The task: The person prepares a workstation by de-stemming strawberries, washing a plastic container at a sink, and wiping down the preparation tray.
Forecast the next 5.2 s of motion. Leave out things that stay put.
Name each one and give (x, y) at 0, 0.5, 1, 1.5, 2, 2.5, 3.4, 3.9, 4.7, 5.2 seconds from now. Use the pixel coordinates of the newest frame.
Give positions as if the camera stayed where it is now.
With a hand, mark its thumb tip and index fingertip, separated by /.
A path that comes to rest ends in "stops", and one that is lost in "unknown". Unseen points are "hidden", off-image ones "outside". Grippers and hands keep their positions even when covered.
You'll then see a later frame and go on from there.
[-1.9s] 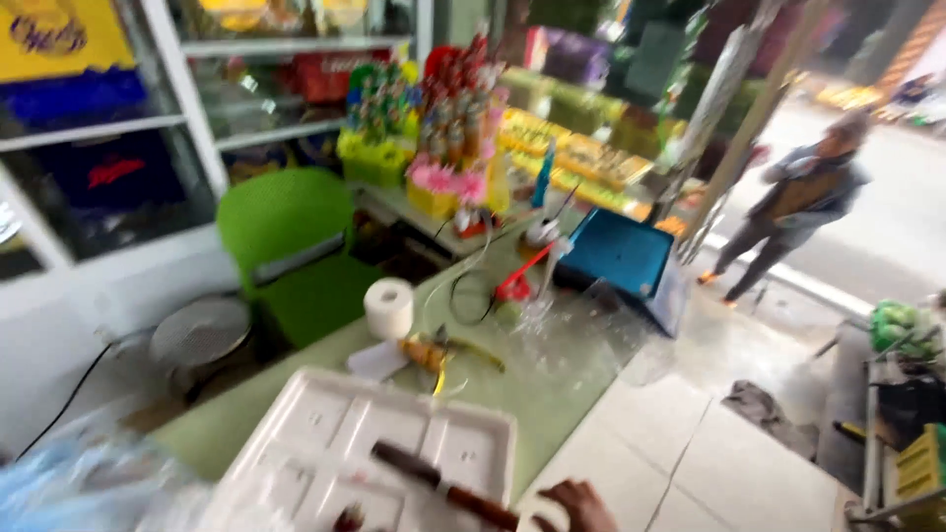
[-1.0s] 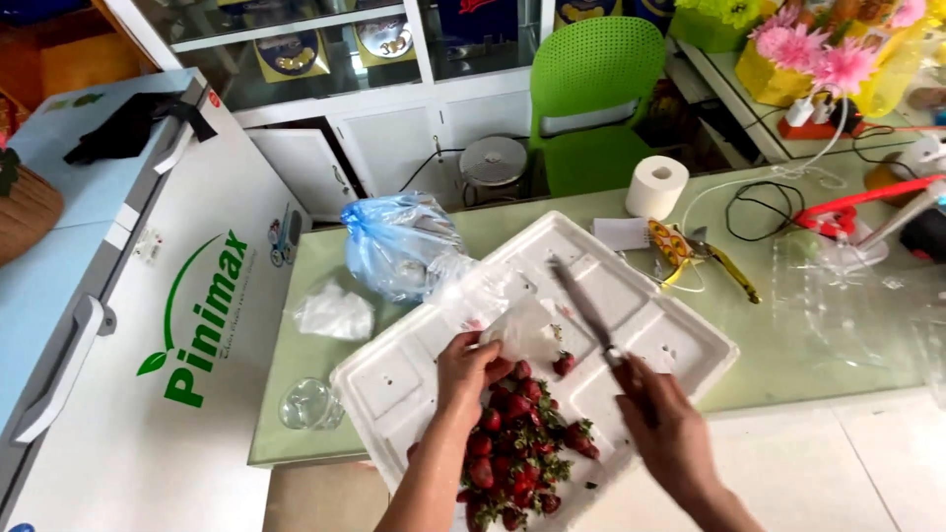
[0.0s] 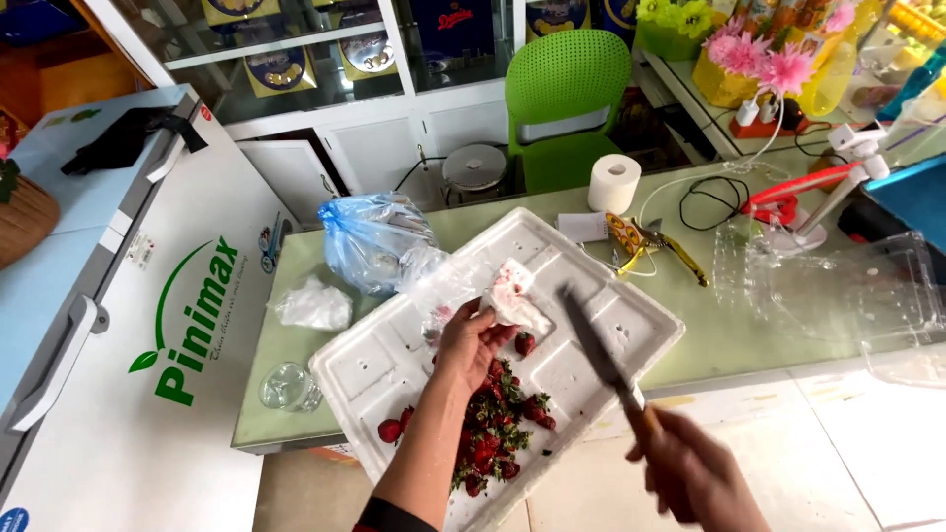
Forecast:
knife with wooden handle: (621, 387) (566, 347) (569, 378) (615, 388) (547, 357) (565, 379) (546, 381) (417, 265) (324, 277) (338, 279)
stained white tissue: (514, 299) (523, 327) (521, 297) (498, 306) (541, 348) (488, 371) (481, 376) (412, 411) (366, 425) (393, 375)
thin clear plastic bag: (448, 293) (448, 293) (448, 293) (448, 293) (448, 293) (448, 293) (448, 293) (448, 293) (448, 293) (489, 286)
left hand: (495, 314)/(494, 300) (528, 338)/(530, 326) (506, 329)/(506, 319) (481, 326)/(484, 303) (522, 357)/(526, 342) (477, 332)/(502, 326) (473, 331)/(476, 317) (397, 386)/(405, 373) (354, 397)/(371, 390) (384, 352)/(392, 349)
right hand: (655, 432)/(635, 420) (592, 376)/(578, 394) (601, 410)/(578, 419) (649, 418)/(613, 416) (575, 387)/(565, 411) (602, 412)/(591, 436) (578, 432)/(576, 400) (442, 295)/(433, 276) (338, 285)/(333, 287) (513, 268)/(511, 267)

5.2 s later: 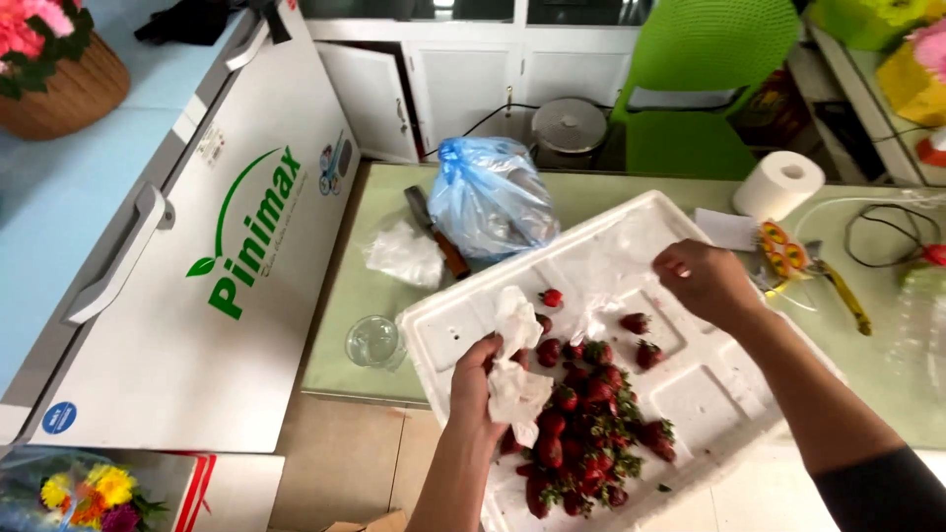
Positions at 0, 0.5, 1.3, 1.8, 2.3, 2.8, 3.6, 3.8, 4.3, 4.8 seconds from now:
stained white tissue: (516, 372) (557, 383) stops
thin clear plastic bag: (613, 281) (732, 299) (761, 340) (633, 370) stops
clear plastic clamshell container: (919, 325) (919, 325) (919, 325) (919, 325) (873, 356) (856, 366) (782, 386) (884, 406) outside outside
left hand: (500, 338)/(507, 335) (690, 286)/(648, 259) (759, 392)/(801, 384) (647, 267)/(657, 240) (935, 319)/(862, 296) (830, 348)/(797, 307) (763, 355)/(752, 328) (804, 367)/(782, 331) outside outside
right hand: (662, 271)/(658, 268) (810, 309)/(803, 299) (875, 452)/(851, 414) outside outside outside outside outside outside outside

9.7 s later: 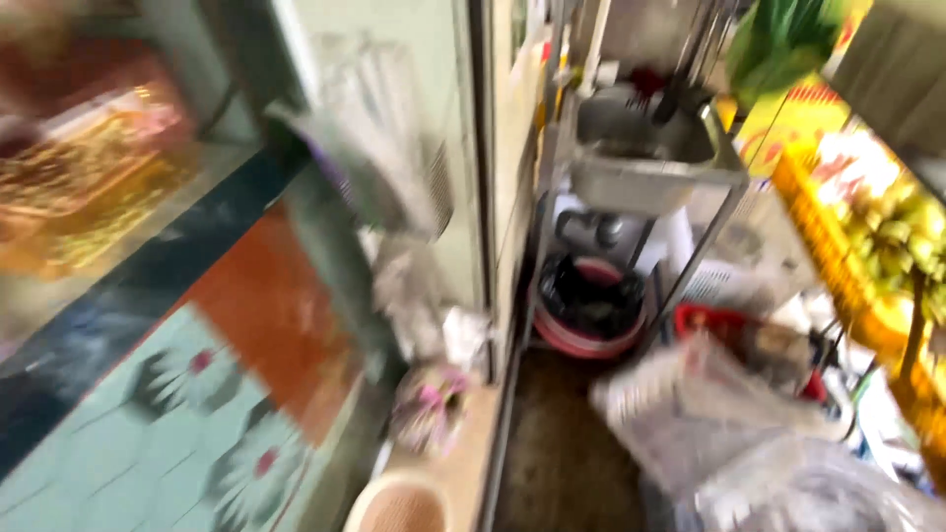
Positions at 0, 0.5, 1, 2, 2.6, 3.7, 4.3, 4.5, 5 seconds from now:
clear plastic clamshell container: hidden (711, 107) (656, 105) (647, 148) (690, 136) (670, 138) (673, 136) (673, 133) (675, 121)

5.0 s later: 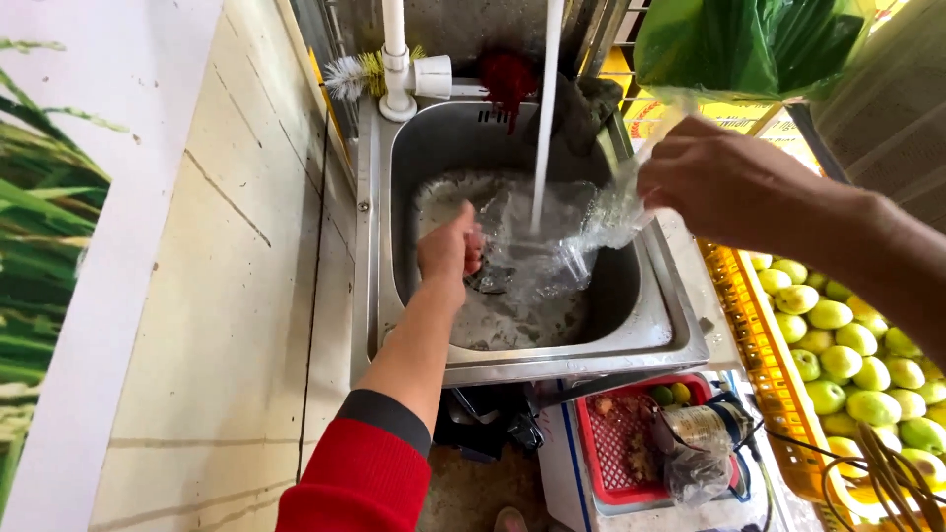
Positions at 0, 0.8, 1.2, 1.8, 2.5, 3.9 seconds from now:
clear plastic clamshell container: (569, 229) (566, 200) (546, 189) (500, 165) (416, 163) (459, 206)
left hand: (471, 214)/(480, 234) (470, 203)/(470, 198) (457, 206)/(444, 198) (446, 187)/(421, 194) (332, 134)/(277, 128) (311, 195)/(291, 201)
right hand: (655, 200)/(644, 209) (655, 216)/(650, 210) (632, 176)/(659, 148) (575, 279)/(565, 277) (491, 291)/(464, 230) (646, 198)/(674, 145)

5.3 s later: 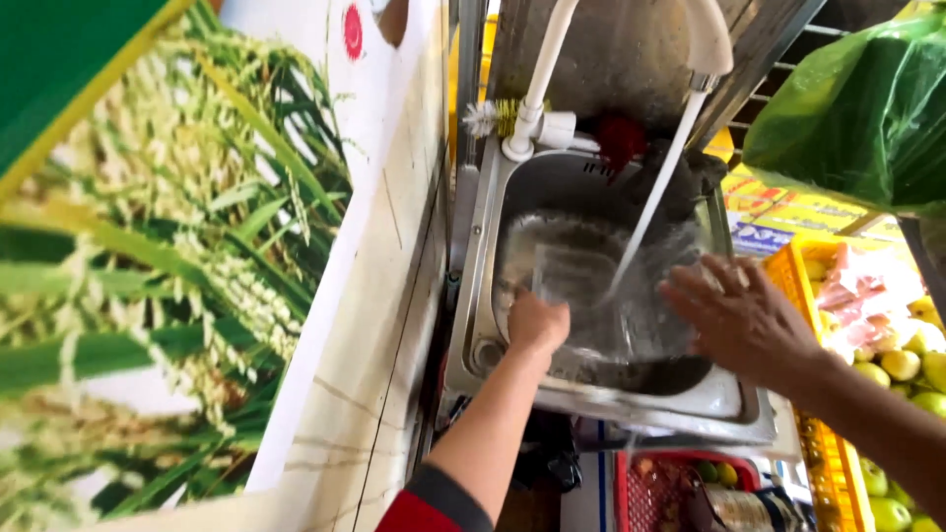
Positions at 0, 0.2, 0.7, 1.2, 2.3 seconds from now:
clear plastic clamshell container: (621, 296) (614, 296) (632, 258) (603, 277) (622, 262)
left hand: (565, 310)/(527, 294) (561, 315)/(544, 308) (557, 301)/(544, 276) (572, 232)/(559, 224) (545, 93)/(522, 145)
right hand: (691, 339)/(667, 289) (645, 360)/(632, 316) (623, 323)/(613, 307) (628, 258)/(636, 241) (658, 245)/(652, 253)

